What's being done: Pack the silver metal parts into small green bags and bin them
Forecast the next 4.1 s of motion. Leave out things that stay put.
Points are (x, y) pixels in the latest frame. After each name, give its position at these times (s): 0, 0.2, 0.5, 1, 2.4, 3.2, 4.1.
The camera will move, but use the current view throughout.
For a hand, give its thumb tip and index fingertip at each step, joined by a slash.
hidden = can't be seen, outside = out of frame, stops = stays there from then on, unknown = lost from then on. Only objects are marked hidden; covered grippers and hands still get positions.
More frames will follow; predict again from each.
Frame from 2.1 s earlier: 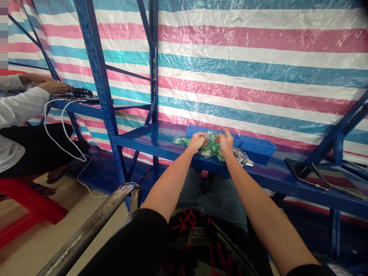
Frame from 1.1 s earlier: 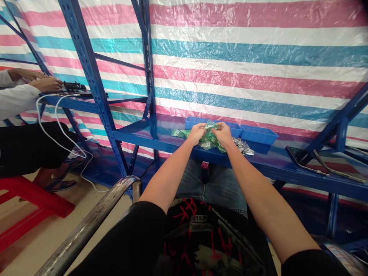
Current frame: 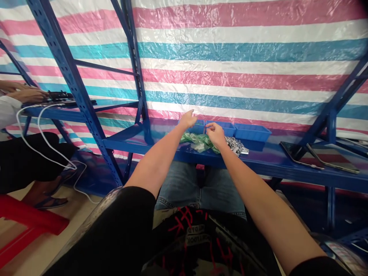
small green plastic bag: hidden hidden (186, 136) (184, 128) (203, 130) (206, 129) (203, 131)
left hand: (196, 118)/(195, 112) (190, 129)/(188, 126) (188, 136)/(184, 135) (183, 122)/(185, 122) (201, 130)/(201, 125) (200, 131)/(205, 130) (202, 129)/(200, 131)

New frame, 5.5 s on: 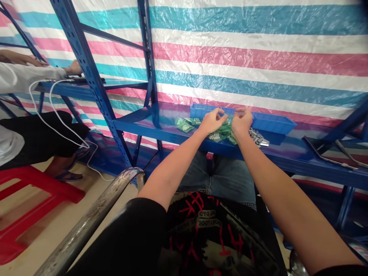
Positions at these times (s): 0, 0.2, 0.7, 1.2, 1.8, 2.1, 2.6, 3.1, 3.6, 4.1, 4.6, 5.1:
small green plastic bag: (225, 118) (226, 117) (221, 114) (221, 116) (217, 116) (217, 117) (217, 113) (219, 115) (220, 119) (220, 115) (220, 116) (218, 112)
left hand: (226, 117)/(224, 115) (224, 120)/(222, 119) (219, 115)/(218, 117) (215, 112)/(219, 112) (211, 116)/(211, 106) (210, 108)/(212, 113) (215, 117)/(214, 117) (217, 117)/(216, 114) (215, 118)/(216, 111) (214, 115)/(215, 114) (214, 114)/(217, 118) (216, 115)/(215, 117)
right hand: (235, 114)/(234, 111) (233, 112)/(233, 111) (222, 118)/(223, 117) (226, 117)/(225, 113) (221, 120)/(225, 117) unknown

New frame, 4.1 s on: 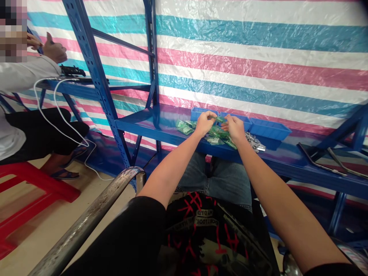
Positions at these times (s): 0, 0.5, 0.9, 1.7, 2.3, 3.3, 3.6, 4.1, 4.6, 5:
small green plastic bag: (221, 119) (221, 121) (219, 117) (203, 105) hidden hidden hidden hidden hidden hidden
left hand: (215, 119)/(216, 118) (214, 118)/(218, 122) (217, 119)/(216, 121) (204, 105)/(203, 102) (202, 120)/(204, 120) (215, 117)/(214, 115) (212, 118)/(210, 122) (214, 120)/(214, 119) (209, 121)/(211, 118) (207, 122)/(213, 118)
right hand: (226, 114)/(223, 120) (222, 122)/(224, 119) (222, 123)/(224, 117) (223, 120)/(223, 120) (216, 132)/(214, 125) (221, 118)/(222, 115) (218, 122)/(219, 117) (220, 124)/(220, 122) (226, 113)/(221, 118) (216, 125)/(217, 118)

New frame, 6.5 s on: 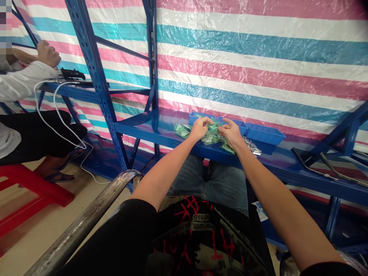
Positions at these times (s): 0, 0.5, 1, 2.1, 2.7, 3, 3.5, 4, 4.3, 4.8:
small green plastic bag: (214, 128) (214, 125) (216, 126) (217, 127) (209, 119) hidden hidden hidden hidden hidden
left hand: (205, 128)/(213, 125) (211, 119)/(211, 128) (211, 126)/(212, 124) (213, 121)/(212, 128) (212, 107)/(209, 110) (208, 112)/(209, 112) (212, 121)/(213, 121) (209, 126)/(213, 124) (213, 126)/(213, 124) (210, 127)/(213, 119)
right hand: (217, 127)/(221, 120) (220, 129)/(218, 127) (218, 127)/(222, 123) (222, 128)/(222, 127) (221, 125)/(221, 123) (206, 139)/(206, 134) (215, 126)/(218, 127) (216, 127)/(218, 125) (217, 129)/(215, 128) (214, 128)/(214, 125)

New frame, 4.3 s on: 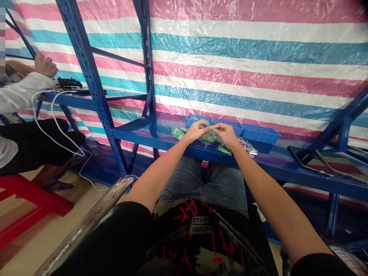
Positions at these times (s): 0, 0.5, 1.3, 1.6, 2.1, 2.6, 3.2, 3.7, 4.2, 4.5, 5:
left hand: (209, 128)/(209, 126) (206, 129)/(209, 121) (205, 130)/(207, 124) (203, 129)/(204, 126) (202, 125)/(203, 126) (203, 128)/(206, 129) (205, 127)/(204, 127) (205, 131)/(205, 129) (207, 126)/(207, 131) (206, 130)/(206, 132) unknown

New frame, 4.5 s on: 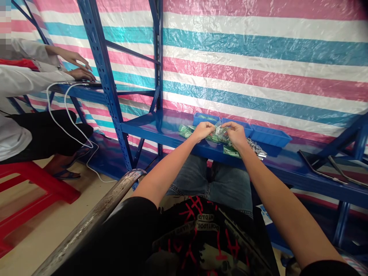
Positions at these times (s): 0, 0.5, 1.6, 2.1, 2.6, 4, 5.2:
small green plastic bag: hidden hidden (223, 138) (212, 127) (214, 133) (215, 129) (219, 132)
right hand: (225, 130)/(222, 127) (221, 132)/(217, 128) (232, 127)/(227, 126) (214, 130)/(216, 133) (222, 133)/(220, 131) (221, 131)/(222, 123) (223, 136)/(223, 127)

